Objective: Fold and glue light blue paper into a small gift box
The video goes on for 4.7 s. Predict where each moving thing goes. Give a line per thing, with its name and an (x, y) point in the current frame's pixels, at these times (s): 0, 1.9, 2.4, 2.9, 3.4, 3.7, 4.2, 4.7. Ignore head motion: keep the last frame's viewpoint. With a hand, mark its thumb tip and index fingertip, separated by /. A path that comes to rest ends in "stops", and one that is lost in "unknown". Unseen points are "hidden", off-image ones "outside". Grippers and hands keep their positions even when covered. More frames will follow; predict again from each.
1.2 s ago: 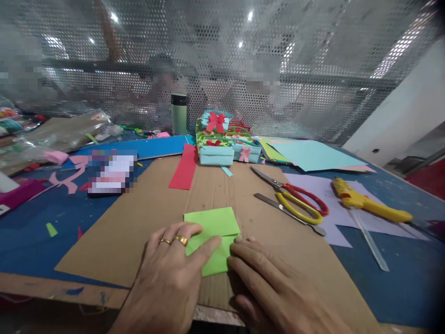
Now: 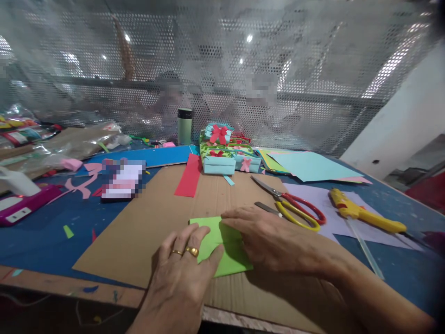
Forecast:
lime green folded paper: (220, 245) (219, 245) (218, 236) (219, 240) (220, 243) stops
left hand: (211, 261)/(224, 247) (212, 266)/(223, 250) (213, 268)/(224, 253) (203, 256)/(222, 246) (206, 259)/(224, 239) (203, 258)/(205, 232) (208, 256)/(213, 232) (209, 260)/(215, 232)
right hand: (247, 248)/(231, 244) (240, 234)/(241, 243) (236, 205)/(236, 212) (229, 210)/(228, 215) (232, 223)/(231, 229) (231, 230)/(234, 237) (232, 236)/(235, 241) (236, 238)/(236, 243)

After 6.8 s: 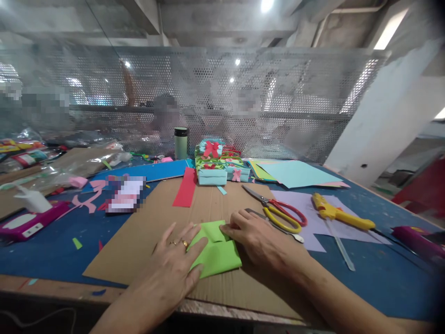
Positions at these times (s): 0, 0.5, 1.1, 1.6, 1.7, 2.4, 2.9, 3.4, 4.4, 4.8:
left hand: (195, 260)/(207, 242) (195, 261)/(208, 241) (196, 262)/(212, 242) (200, 262)/(207, 237) (198, 256)/(205, 239) (206, 264)/(204, 241) (209, 293)/(208, 243) (209, 288)/(210, 242) (209, 299)/(215, 242) (208, 325)/(219, 255)
right hand: (234, 242)/(229, 243) (233, 244)/(223, 241) (235, 239)/(223, 238) (232, 271)/(224, 272) (233, 268)/(224, 271) (230, 256)/(223, 254) (231, 258)/(225, 243) (233, 258)/(224, 232) (232, 242)/(223, 225) (232, 242)/(222, 227)

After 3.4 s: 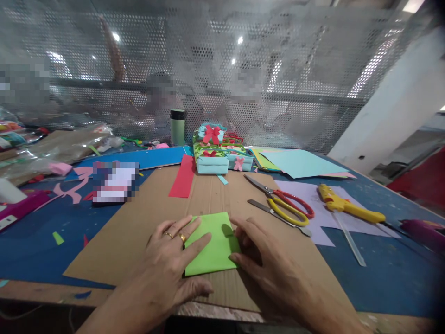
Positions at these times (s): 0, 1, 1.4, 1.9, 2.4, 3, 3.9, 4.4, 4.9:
left hand: (210, 287)/(211, 237) (211, 299)/(217, 237) (210, 328)/(221, 252) (210, 325)/(220, 253) (210, 321)/(223, 250) (212, 321)/(213, 241) outside/(223, 246) (209, 332)/(220, 246) (212, 330)/(224, 246)
right hand: (236, 253)/(227, 225) (235, 236)/(225, 218) (235, 236)/(225, 220) (241, 231)/(231, 212) (222, 323)/(221, 254) (216, 317)/(215, 255) outside/(215, 255) (224, 332)/(227, 254) (209, 308)/(217, 234)

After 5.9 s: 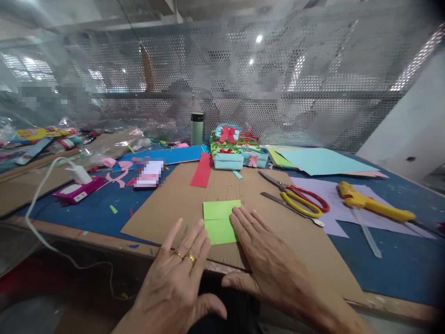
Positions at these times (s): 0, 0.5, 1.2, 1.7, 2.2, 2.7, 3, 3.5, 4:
left hand: (228, 297)/(216, 242) (230, 221)/(219, 197) (221, 218)/(227, 209) (228, 203)/(240, 209) (225, 201)/(243, 204) (213, 200)/(231, 202) (205, 203)/(225, 202) (206, 200)/(216, 198) (212, 208)/(219, 215)

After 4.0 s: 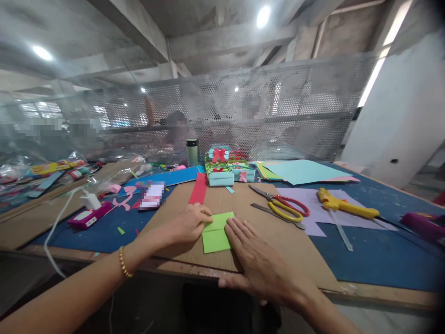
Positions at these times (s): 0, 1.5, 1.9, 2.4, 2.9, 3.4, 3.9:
lime green folded paper: (219, 232) outside outside outside outside outside outside
left hand: (207, 222)/(214, 228) outside outside outside outside outside outside
right hand: (217, 287)/(224, 228) outside outside outside outside outside outside

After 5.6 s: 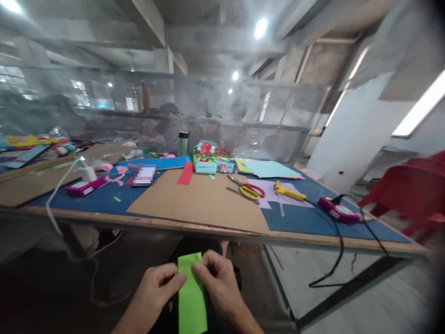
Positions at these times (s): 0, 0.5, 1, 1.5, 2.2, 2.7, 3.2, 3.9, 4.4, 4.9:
lime green folded paper: (192, 293) (186, 264) (169, 244) (168, 241) (187, 271) (187, 283) (191, 276) (194, 278) (194, 275) (195, 279)
left hand: (192, 272)/(190, 287) (184, 250)/(175, 274) (165, 236)/(163, 251) (163, 233)/(162, 249) (183, 257)/(182, 273) (191, 268)/(199, 264) (193, 272)/(202, 272) (194, 273)/(203, 282) (192, 271)/(203, 278) (191, 276)/(190, 301)
right hand: (196, 261)/(206, 275) (216, 217)/(220, 232) unknown

